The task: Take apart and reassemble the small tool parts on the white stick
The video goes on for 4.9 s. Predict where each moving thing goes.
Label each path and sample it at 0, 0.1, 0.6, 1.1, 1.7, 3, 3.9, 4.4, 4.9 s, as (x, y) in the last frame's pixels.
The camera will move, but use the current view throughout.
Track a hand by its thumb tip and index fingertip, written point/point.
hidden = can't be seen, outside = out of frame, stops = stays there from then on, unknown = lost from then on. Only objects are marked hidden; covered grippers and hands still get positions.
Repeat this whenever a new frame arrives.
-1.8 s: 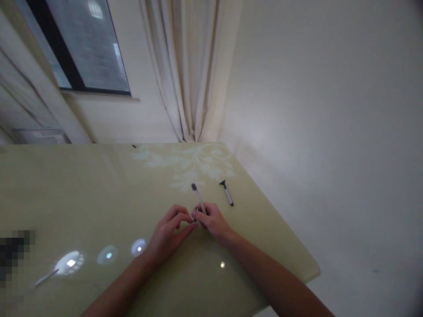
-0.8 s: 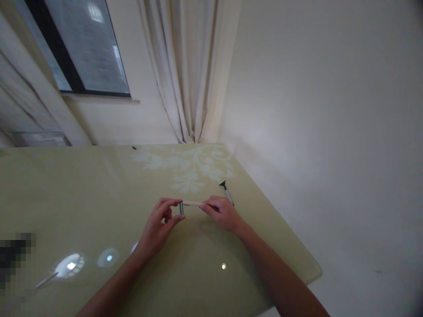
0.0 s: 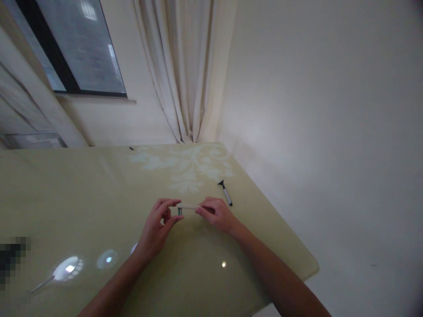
white toothbrush with dark bristles: (194, 208) (196, 203) (194, 208) (193, 208) (191, 208) (189, 199) (188, 202) stops
green and black razor cartridge: (180, 210) (180, 208) (180, 210) (179, 209) (177, 206) (173, 197) stops
left hand: (181, 212)/(181, 202) (181, 213)/(180, 202) (181, 212)/(180, 201) (181, 212)/(179, 201) (178, 210)/(177, 200) (175, 201)/(174, 193) stops

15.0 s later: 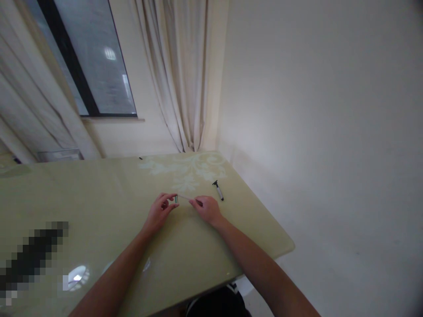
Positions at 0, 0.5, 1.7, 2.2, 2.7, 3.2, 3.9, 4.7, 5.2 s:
white toothbrush with dark bristles: (189, 200) (185, 204) (196, 192) (229, 183) (231, 187) stops
silver and black razor handle: (219, 192) (219, 192) (219, 192) (219, 192) (219, 192) (219, 192) (219, 192) (219, 189) (187, 194)
green and black razor cartridge: (176, 199) (175, 198) (176, 197) (203, 190) (204, 193) (204, 194) (204, 193) (172, 197) (156, 204)
green and black razor cartridge: (215, 182) (215, 182) (215, 182) (215, 182) (215, 182) (215, 182) (215, 182) (215, 182) (184, 187)
left hand: (177, 203)/(177, 195) (177, 202)/(176, 195) (177, 201)/(176, 195) (205, 194)/(204, 189) (205, 197)/(204, 192) (205, 197)/(203, 193) (203, 195)/(201, 195) (175, 201)/(174, 196) (161, 206)/(160, 203)
right hand: (190, 201)/(197, 209) (188, 204)/(194, 211) (197, 194)/(202, 201) (230, 187)/(228, 188) (233, 190)/(230, 186) (233, 189)/(230, 186) (216, 185)/(215, 187) (217, 193)/(217, 188) (192, 201)/(189, 198)

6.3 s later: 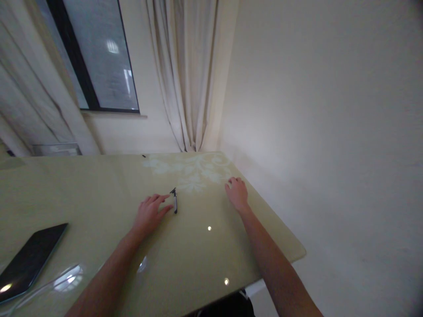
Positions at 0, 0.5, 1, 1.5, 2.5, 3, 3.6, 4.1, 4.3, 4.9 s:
white toothbrush with dark bristles: (221, 192) (204, 191) (182, 196) stops
silver and black razor handle: (176, 203) (176, 203) (176, 203) (176, 203) (201, 200) (197, 207) (196, 210) (199, 209) (201, 206) (236, 183)
green and black razor cartridge: (172, 190) (172, 190) (172, 190) (172, 190) (200, 185) (189, 202) (188, 209) (187, 207) (184, 204) (217, 189)
left hand: (169, 205)/(169, 198) (173, 210)/(173, 206) (169, 213)/(168, 209) (157, 201)/(156, 209) (192, 216)/(187, 222) (185, 212)/(186, 199) (184, 217)/(185, 204) (184, 216)/(183, 203) (180, 211)/(179, 198) (216, 195)/(213, 188)
right hand: (227, 184)/(227, 183) (205, 196)/(203, 195) (179, 204)/(177, 202) (184, 194)/(187, 197) (195, 194)/(188, 202) (190, 205)/(191, 220) (189, 210)/(194, 222) (189, 209)/(194, 220) (190, 205)/(192, 220) (233, 175)/(225, 188)

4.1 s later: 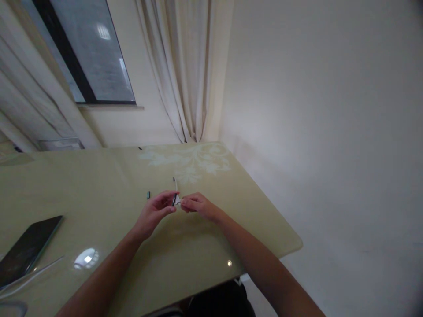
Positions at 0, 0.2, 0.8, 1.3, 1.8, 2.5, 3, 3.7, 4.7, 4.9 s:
silver and black razor handle: (182, 203) (182, 200) (226, 175) (225, 176) (199, 185) (193, 191) (196, 194) (192, 203) (188, 196) (188, 197)
green and black razor cartridge: (149, 195) (149, 195) (149, 195) (149, 195) (149, 195) (179, 195) (185, 196) (183, 201) (178, 198) (179, 198)
green and black razor cartridge: (174, 200) (172, 197) (213, 180) stops
left hand: (178, 207)/(178, 195) (173, 202)/(173, 189) (214, 186)/(212, 179) (213, 188)/(211, 182) (149, 197)/(145, 190) (181, 201)/(180, 190) (176, 194)/(181, 191) (185, 204)/(189, 197) (181, 205)/(180, 192) (181, 206)/(181, 192)
right hand: (181, 201)/(188, 212) (182, 197)/(185, 211) (230, 165)/(223, 179) (227, 166)/(222, 180) (201, 179)/(199, 195) (185, 196)/(183, 200) (182, 201)/(185, 201) (186, 206)/(183, 197) (187, 200)/(183, 201) (186, 201)/(183, 202)

